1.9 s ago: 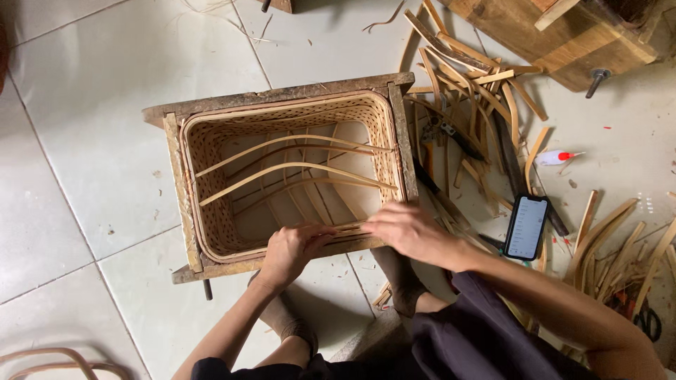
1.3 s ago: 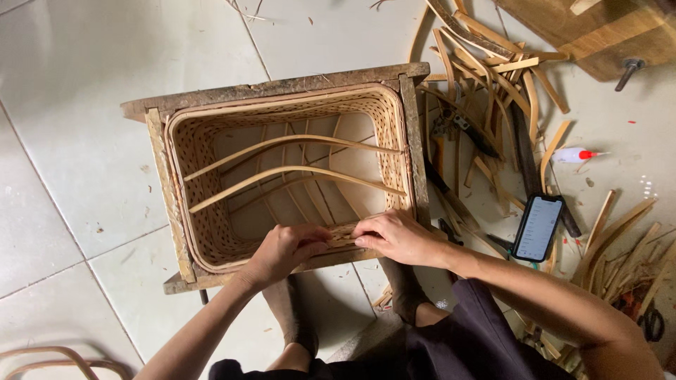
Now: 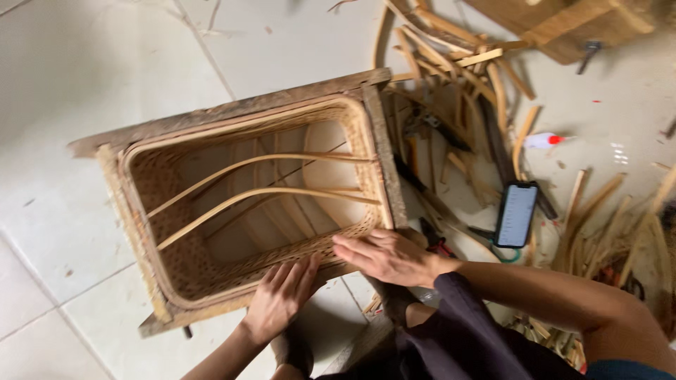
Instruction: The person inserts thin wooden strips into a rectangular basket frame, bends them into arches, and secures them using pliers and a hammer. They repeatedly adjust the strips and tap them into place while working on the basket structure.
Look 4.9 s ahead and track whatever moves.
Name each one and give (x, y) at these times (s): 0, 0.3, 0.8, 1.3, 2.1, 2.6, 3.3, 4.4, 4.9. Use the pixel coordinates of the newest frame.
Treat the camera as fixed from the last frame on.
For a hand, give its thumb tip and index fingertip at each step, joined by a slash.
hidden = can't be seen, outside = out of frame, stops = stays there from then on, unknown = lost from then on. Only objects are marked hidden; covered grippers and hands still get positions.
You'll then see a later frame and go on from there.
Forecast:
thin wooden strip: hidden hidden hidden (427, 36) (378, 171) (389, 178) (448, 248) (396, 246) (398, 234)
left hand: (306, 283)/(312, 251) (319, 292)/(319, 262) (317, 279)/(321, 251) (287, 208)/(302, 189) (331, 284)/(334, 251) (346, 280)/(338, 250) (337, 265)/(337, 258) (273, 283)/(281, 259) (276, 281)/(283, 264)
right hand: (360, 256)/(338, 245) (374, 217)/(365, 201) (397, 73)/(404, 45) (423, 35)/(425, 32) (356, 90)/(347, 96) (331, 124)/(334, 136) (375, 253)/(374, 249) (340, 257)/(342, 250) (341, 255)/(343, 249)

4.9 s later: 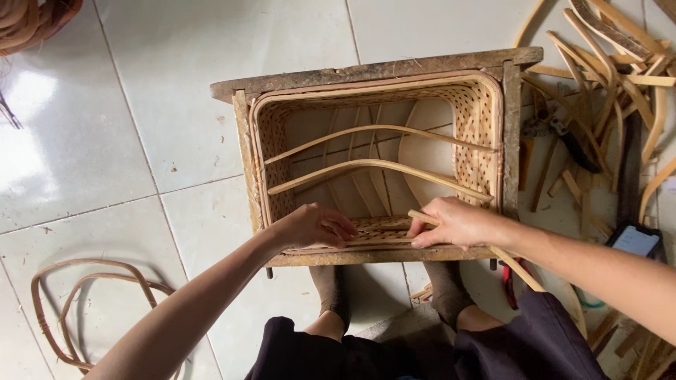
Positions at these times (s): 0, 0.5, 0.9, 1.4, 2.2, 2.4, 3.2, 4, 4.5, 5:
thin wooden strip: (484, 243) (536, 260) (545, 269) (536, 259) (473, 176) (463, 182) (464, 180) (468, 176) (465, 178) (464, 182)
left hand: (344, 245)/(353, 232) (337, 248)/(345, 241) (412, 258)/(429, 231) (413, 261)/(424, 231) (407, 266)/(416, 234) (386, 265)/(410, 239) (385, 260)/(402, 235) (370, 135)/(390, 125) (417, 89)/(418, 81) (415, 88)/(415, 84)
right hand: (415, 243)/(417, 238) (490, 253)/(448, 236) (482, 260)/(448, 238) (449, 253)/(449, 218) (453, 86)/(440, 93) (437, 94)/(432, 99) (428, 94)/(423, 92) (446, 92)/(434, 99) (446, 109)/(449, 89) (436, 111)/(431, 124)

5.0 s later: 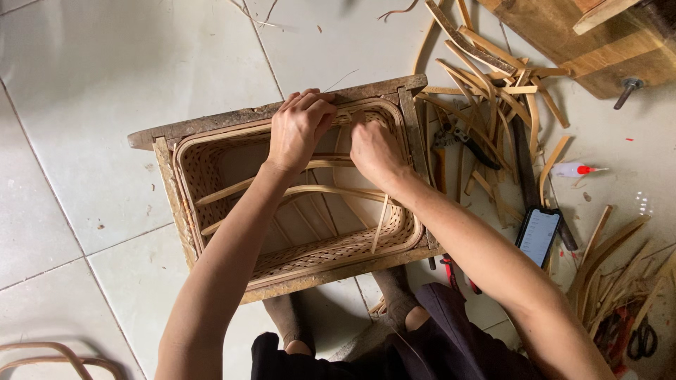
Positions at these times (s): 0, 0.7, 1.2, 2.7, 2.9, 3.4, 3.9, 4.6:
thin wooden strip: (386, 190) (382, 173) stops
thin wooden strip: hidden hidden (465, 67) (407, 249) (370, 225) (338, 184) (352, 191) (349, 198)
left hand: (330, 115)/(329, 112) (325, 293)/(320, 264) (320, 291)/(325, 257) (328, 284)/(326, 253) (324, 284)/(327, 254) (321, 290)/(323, 262) (313, 211)/(309, 196) (295, 130)/(298, 121)
right hand: (355, 132)/(353, 144) (463, 72)/(463, 75) (468, 63)/(468, 50) (352, 258)/(348, 258) (312, 206)/(310, 211) (329, 119)/(322, 121) (329, 130)/(326, 132) (329, 156)/(325, 150)

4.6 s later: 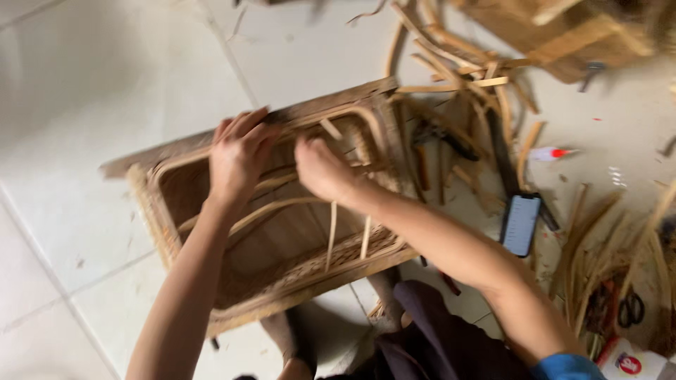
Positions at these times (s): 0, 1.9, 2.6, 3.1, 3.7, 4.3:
thin wooden strip: (334, 201) (324, 180) stops
thin wooden strip: hidden (445, 43) (285, 198) (304, 196) stops
left hand: (272, 138)/(274, 129) (217, 153)/(215, 149) (247, 136)/(246, 128) stops
right hand: (310, 161)/(305, 156) (427, 28)/(418, 46) (272, 129)/(272, 138) (281, 143)/(283, 137) (282, 152)/(283, 129) (281, 157)/(281, 160)

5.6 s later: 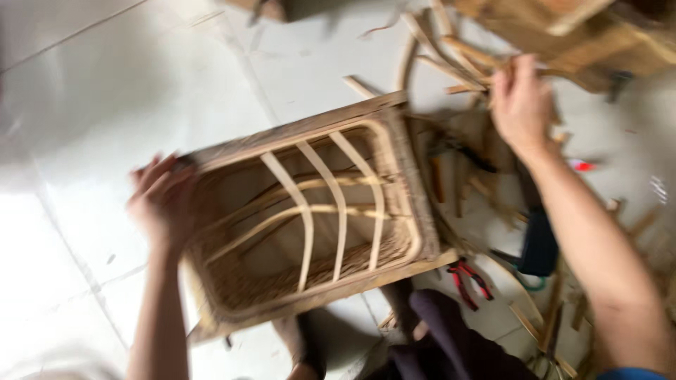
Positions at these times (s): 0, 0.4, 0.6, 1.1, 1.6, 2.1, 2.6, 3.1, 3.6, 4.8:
thin wooden strip: (523, 84) (400, 137) (254, 201) (259, 203) (269, 208) (294, 205) (288, 209) (269, 235) stops
left hand: (188, 177)/(187, 172) (208, 157)/(208, 153) (240, 168)/(239, 153) (257, 178)/(250, 159) (224, 148)/(223, 140) (224, 150)/(224, 143) (222, 152)/(223, 144) (181, 191)/(183, 188) (156, 201)/(125, 190) unknown
right hand: (501, 70)/(509, 62) (377, 7)/(378, 19) (218, 71)/(216, 77) (234, 113)/(230, 124) (240, 139)/(245, 150) (267, 165)/(265, 150) (261, 165)/(256, 150) (409, 125)/(402, 109) (451, 194)/(444, 186) (506, 256)/(566, 235)

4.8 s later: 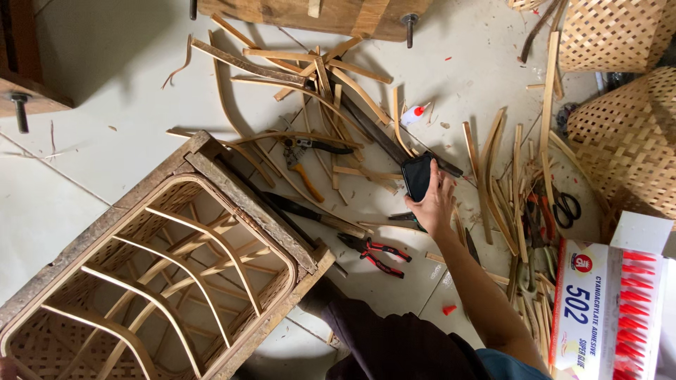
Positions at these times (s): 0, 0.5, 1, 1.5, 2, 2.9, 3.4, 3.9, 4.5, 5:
black smartphone: (419, 177) (381, 195) (382, 199) (382, 199) (382, 199) (382, 199) (382, 199) (382, 199) (382, 199) hidden
hammer with dark wooden handle: (370, 123) (370, 123) (360, 116) (377, 118) (386, 116) (387, 122) (448, 52) (360, 73) (82, 283) (141, 316)
long flat wooden strip: (317, 61) (317, 61) (317, 61) (317, 61) (317, 61) (349, 78) (360, 66) (310, 73) stops
right hand: (405, 199)/(435, 158) (373, 205)/(392, 169) (357, 121)/(359, 104) (361, 115)/(364, 116) (378, 123)/(385, 116) (378, 113)/(374, 119) (433, 55)/(440, 48) (336, 49)/(330, 36) (122, 276)/(85, 268) (176, 307)/(139, 303)

